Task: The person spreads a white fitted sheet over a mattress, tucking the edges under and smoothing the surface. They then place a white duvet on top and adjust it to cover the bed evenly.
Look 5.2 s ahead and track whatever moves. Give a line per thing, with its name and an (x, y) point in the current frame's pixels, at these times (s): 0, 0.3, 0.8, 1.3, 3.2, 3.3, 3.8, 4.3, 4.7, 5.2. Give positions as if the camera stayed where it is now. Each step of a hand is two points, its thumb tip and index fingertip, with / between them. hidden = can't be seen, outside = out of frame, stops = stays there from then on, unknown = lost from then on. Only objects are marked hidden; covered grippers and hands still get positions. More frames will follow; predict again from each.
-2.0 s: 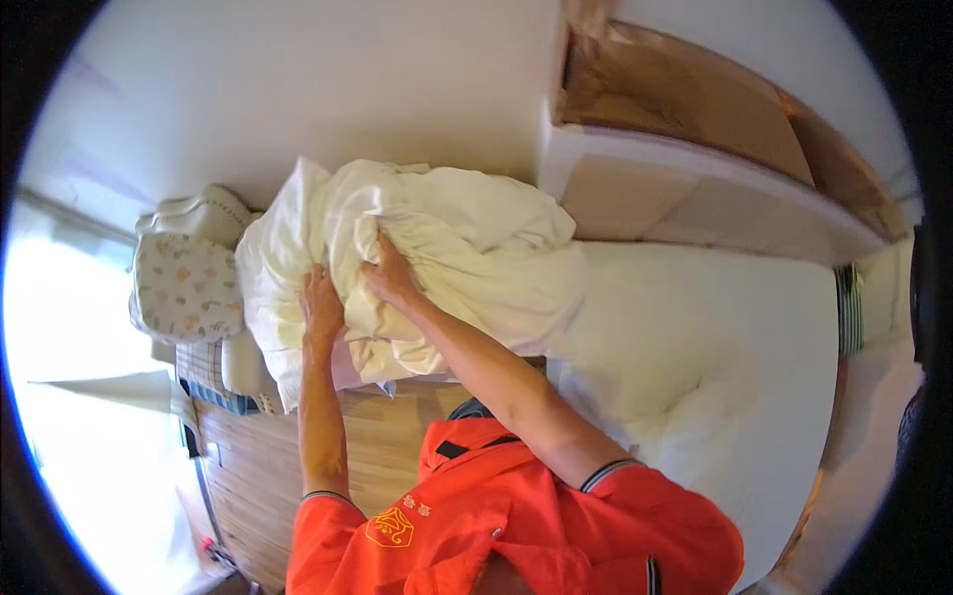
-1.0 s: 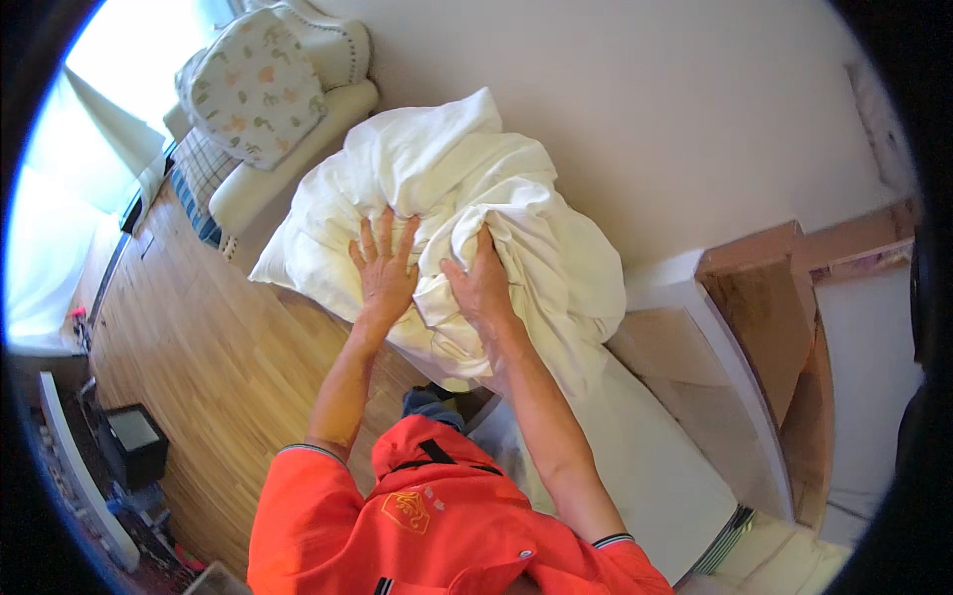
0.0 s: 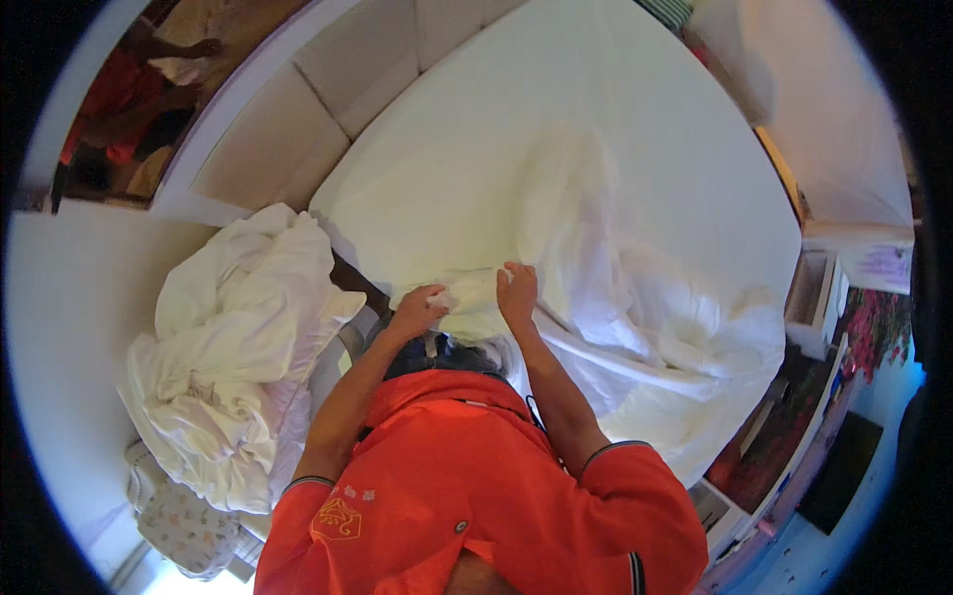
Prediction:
white quilted duvet: (618, 305) (619, 304) (615, 286) (585, 253) (540, 224) (545, 229) (545, 231) (567, 255) (551, 242) (488, 201)
left hand: (445, 312)/(441, 288) (475, 323)/(471, 283) (460, 282)/(465, 270) (453, 259)/(453, 243) (448, 290)/(451, 293) (430, 279)/(429, 280) (430, 211)/(418, 223) (426, 277)/(423, 253) (398, 267)/(391, 261) (365, 231)/(359, 238)
right hand: (499, 275)/(507, 268) (505, 285)/(518, 286) (522, 287)/(519, 283) (478, 227)/(484, 238) (486, 176)/(478, 167) (494, 175)/(488, 165) (497, 209)/(494, 179) (471, 223)/(465, 217) (476, 213)/(474, 203) (439, 202)/(434, 199)

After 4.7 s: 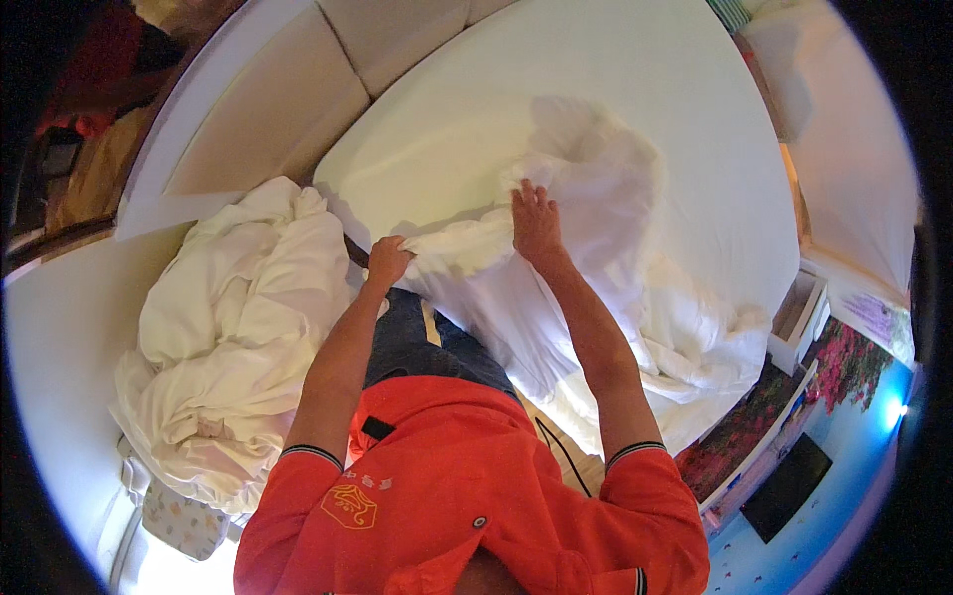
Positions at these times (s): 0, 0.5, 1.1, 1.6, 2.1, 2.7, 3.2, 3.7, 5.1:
white quilted duvet: (610, 290) (575, 253) (527, 222) (528, 215) (539, 220) (535, 211) (498, 177) (521, 185) (534, 124)
left hand: (414, 254)/(406, 245) (380, 213)/(372, 219) (326, 178)/(320, 180) (322, 178)/(311, 166) (395, 173)/(395, 145) (425, 122)/(418, 122) (400, 94)/(388, 87) (454, 110)/(449, 90) (458, 40)/(456, 35)
right hand: (518, 215)/(517, 203) (473, 190)/(467, 185) (406, 133)/(406, 130) (379, 132)/(377, 125) (485, 138)/(487, 116) (497, 133)/(496, 124) (457, 71)/(452, 64) (510, 89)/(512, 68) (526, 28)/(529, 20)

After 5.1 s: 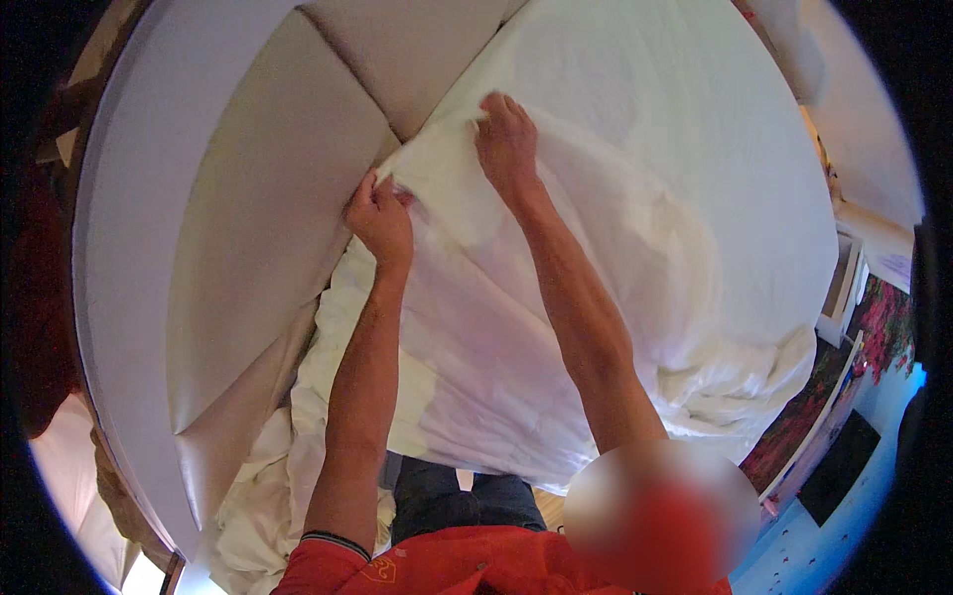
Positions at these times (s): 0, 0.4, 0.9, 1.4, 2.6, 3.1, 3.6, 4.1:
white quilted duvet: (529, 305) (527, 287) (546, 277) (545, 333) (568, 389) (546, 393) (539, 381) (547, 397)
left hand: (393, 186)/(389, 173) (466, 237)/(455, 197) (459, 217)/(447, 183) (433, 315)/(419, 284) (381, 421)/(374, 410) (337, 407)/(342, 395) (323, 383)/(308, 379) (314, 377)/(291, 366)
right hand: (486, 125)/(487, 112) (528, 94)/(530, 85) (464, 199)/(475, 168) (474, 234)/(487, 209) (482, 465)/(479, 466) (495, 466)/(488, 457) (486, 469)/(481, 463) (479, 469)/(470, 459)

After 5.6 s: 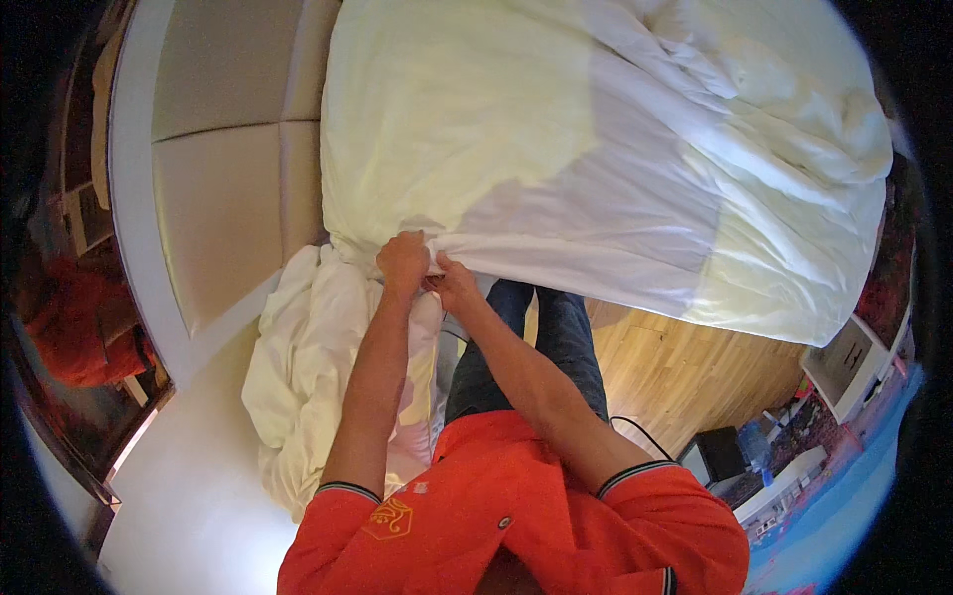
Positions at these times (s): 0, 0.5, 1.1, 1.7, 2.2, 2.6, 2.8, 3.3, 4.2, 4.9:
white quilted duvet: (581, 156) (608, 152) (611, 158) (614, 144) (654, 171) (681, 182) (704, 198) (730, 209) (803, 232) (819, 232)
left hand: (432, 242)/(410, 245) (416, 263)/(411, 266) (428, 256)/(400, 249) (412, 265)/(390, 254) (539, 270)/(536, 281) (524, 284)/(532, 285) (603, 280)/(607, 284) (664, 299)/(666, 298) (723, 288)/(723, 287) (748, 315)/(743, 305)
right hand: (440, 252)/(429, 254) (529, 259)/(521, 259) (511, 268)/(505, 266) (552, 274)/(545, 270) (594, 281)/(578, 274) (648, 293)/(639, 290) (655, 299)/(646, 289) (699, 307)/(690, 299) (771, 316)/(764, 307) (800, 322)/(793, 313)

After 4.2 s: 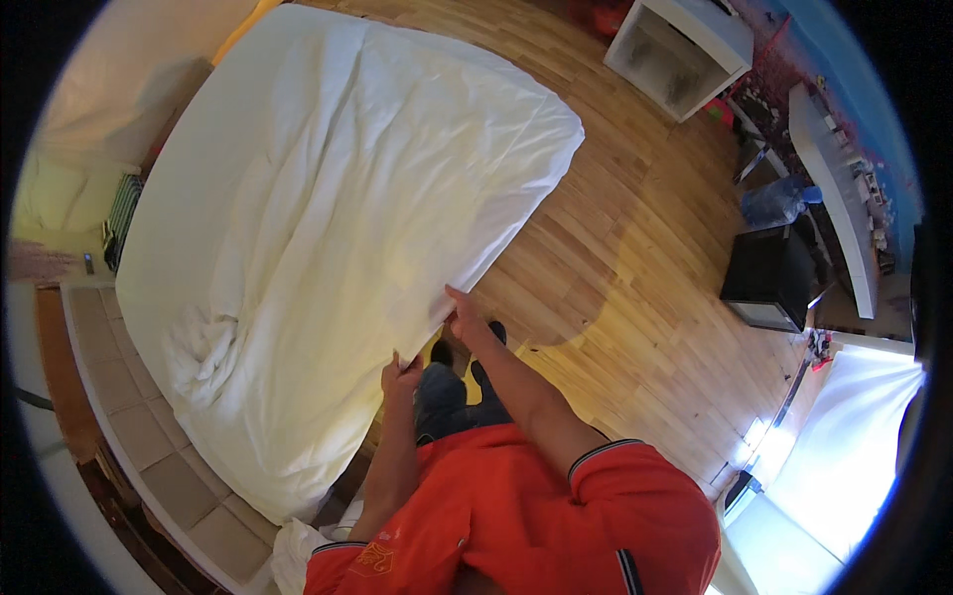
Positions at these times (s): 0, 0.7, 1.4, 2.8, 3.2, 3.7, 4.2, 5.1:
white quilted duvet: (357, 238) (394, 179) (418, 144) (400, 151) (420, 147) (440, 146) (411, 123) (390, 128)
left hand: (390, 351)/(398, 345) (459, 304)/(455, 302) (514, 199)/(516, 201) (559, 120)/(560, 118) (577, 112)/(575, 111) (602, 152)/(607, 159) (558, 96)/(561, 98) (504, 83)/(496, 76)
right hand: (448, 287)/(444, 289) (508, 207)/(503, 213) (543, 160)/(532, 167) (586, 101)/(591, 109) (549, 89)/(551, 94) (553, 91)/(552, 100) (553, 78)/(556, 85) (504, 57)/(510, 59)

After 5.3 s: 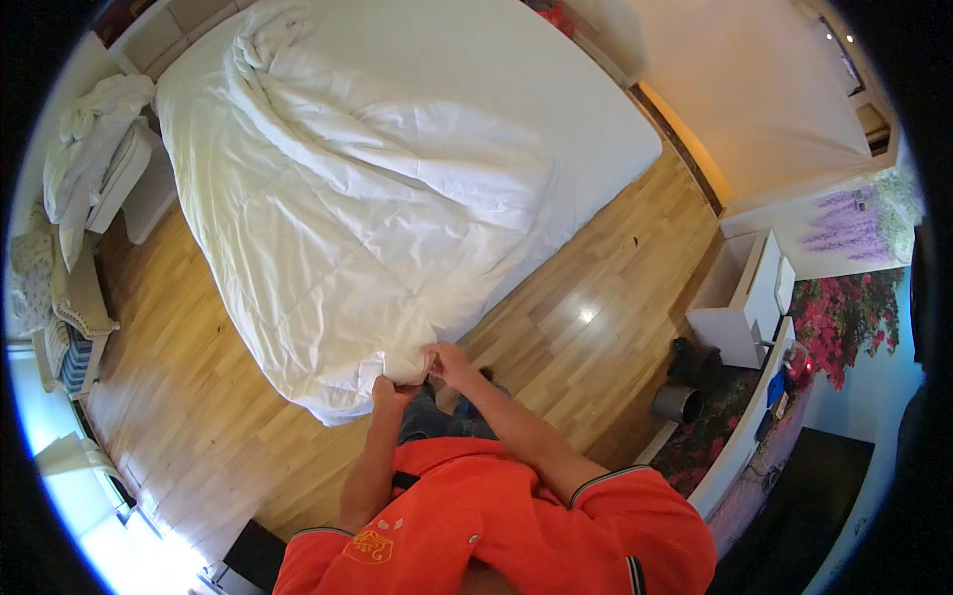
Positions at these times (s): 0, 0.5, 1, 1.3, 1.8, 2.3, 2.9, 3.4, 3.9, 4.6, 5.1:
white quilted duvet: (350, 216) (382, 214) (401, 200) (402, 205) (411, 178) (435, 171) (410, 168) (419, 168) (429, 163) (408, 202) (407, 201)
left hand: (387, 363)/(398, 354) (423, 341)/(438, 344) (456, 325)/(466, 319) (463, 340)/(469, 336) (466, 297)/(480, 298) (519, 270)/(524, 265) (541, 233)/(552, 233) (548, 222)/(551, 223) (555, 233)/(549, 235) (562, 231)/(557, 233) (551, 251)/(561, 249)
right hand: (427, 345)/(427, 349) (462, 333)/(458, 336) (472, 322)/(469, 323) (528, 244)/(518, 249) (531, 259)/(526, 263) (537, 224)/(529, 237) (552, 229)/(549, 230) (562, 235)/(560, 235) (571, 211)/(565, 216) (536, 177)/(537, 182) (545, 184)/(547, 189)

